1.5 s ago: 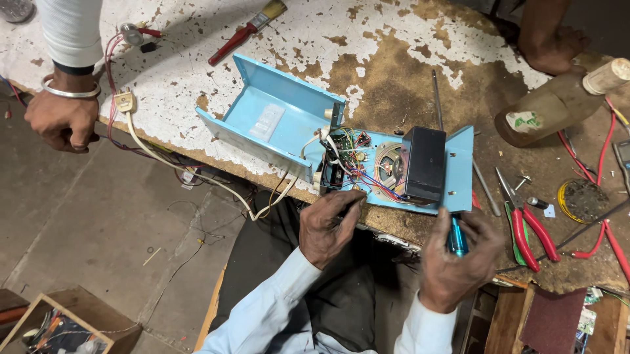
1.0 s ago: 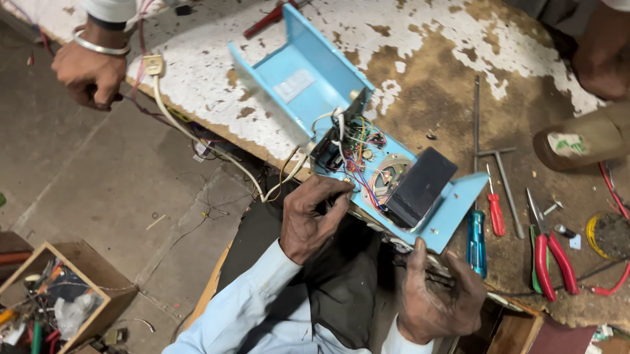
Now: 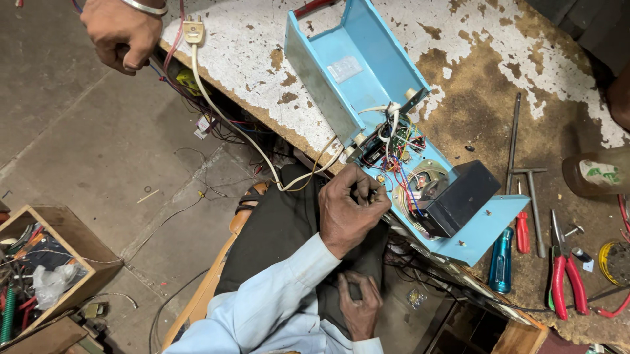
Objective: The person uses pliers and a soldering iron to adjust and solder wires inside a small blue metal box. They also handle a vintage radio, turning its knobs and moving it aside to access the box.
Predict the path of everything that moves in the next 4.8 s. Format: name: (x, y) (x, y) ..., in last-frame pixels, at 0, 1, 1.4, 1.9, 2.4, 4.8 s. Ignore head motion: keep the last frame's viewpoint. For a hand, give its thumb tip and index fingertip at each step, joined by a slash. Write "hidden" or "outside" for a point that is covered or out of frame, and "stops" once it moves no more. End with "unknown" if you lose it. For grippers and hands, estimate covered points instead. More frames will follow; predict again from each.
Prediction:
right hand: (341, 278)/(347, 277) (342, 278)/(349, 278) (342, 280)/(349, 279) (342, 281)/(349, 280) (345, 280)/(351, 278) outside

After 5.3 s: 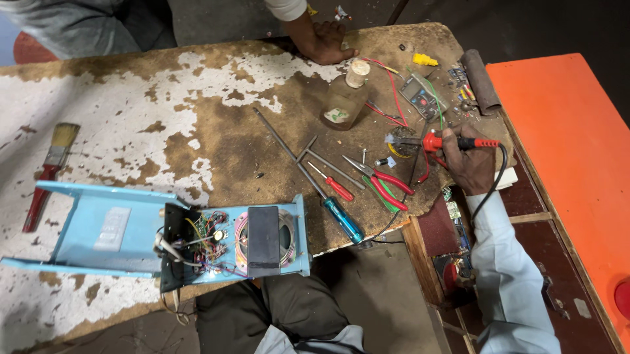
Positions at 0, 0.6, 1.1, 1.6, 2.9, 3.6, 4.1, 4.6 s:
red soldering iron: (435, 143) (408, 299) (347, 288) (351, 130) (245, 194) (244, 196) (236, 199) (264, 179)
small white solder spool: hidden outside outside (145, 348) (174, 318) (176, 318) (181, 318) outside
right hand: (446, 130)/(446, 138) (342, 320)/(356, 300) (342, 334)/(335, 314) (359, 182)/(351, 177) (229, 149)/(248, 184) (226, 150)/(245, 187) (214, 158)/(241, 193) (253, 129)/(270, 169)

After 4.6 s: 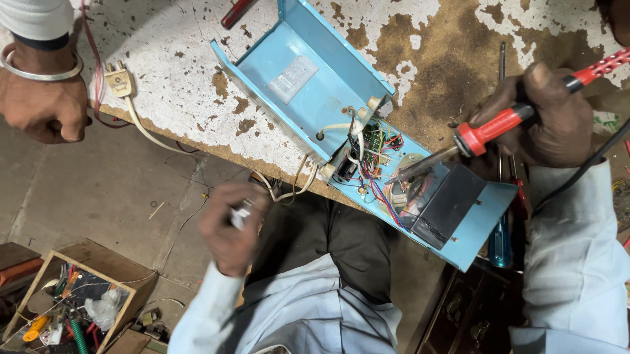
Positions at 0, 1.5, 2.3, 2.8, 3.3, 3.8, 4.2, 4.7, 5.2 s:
red soldering iron: (482, 134) (565, 171) outside outside hidden hidden hidden hidden hidden
small white solder spool: (240, 214) (229, 118) stops
left hand: (262, 197)/(257, 194) (356, 203)/(357, 194) (348, 208)/(370, 192) (342, 201)/(345, 188) (346, 208)/(348, 202) (356, 207)/(355, 196) (357, 194)/(349, 202) (341, 228)/(331, 216) (361, 189)/(356, 179)
right hand: (545, 68)/(492, 125) outside/(607, 180) outside outside outside (378, 208)/(372, 185) (376, 201)/(384, 186) (405, 176)/(397, 150) (393, 183)/(387, 165)

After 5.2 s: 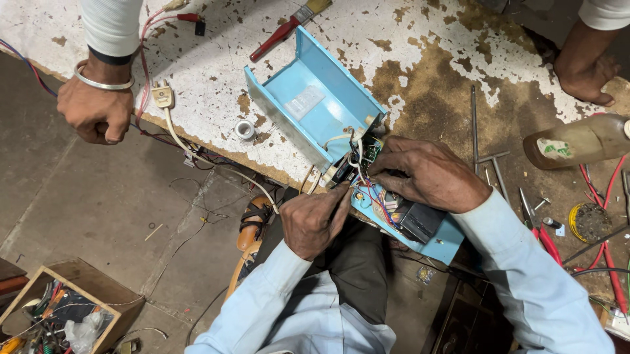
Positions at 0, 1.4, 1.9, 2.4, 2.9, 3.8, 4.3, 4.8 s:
left hand: (351, 193)/(346, 182) (350, 144)/(357, 122) (349, 131)/(362, 114) (345, 188)/(349, 157) (360, 190)/(353, 171) (357, 194)/(358, 171) (361, 189)/(353, 182) (360, 184)/(352, 178)
right hand: (377, 185)/(372, 172) (366, 159)/(366, 133) (369, 151)/(372, 128) (369, 165)/(371, 147) (378, 178)/(377, 161) (376, 187)/(378, 171) (375, 188)/(387, 172) (398, 174)/(407, 174)

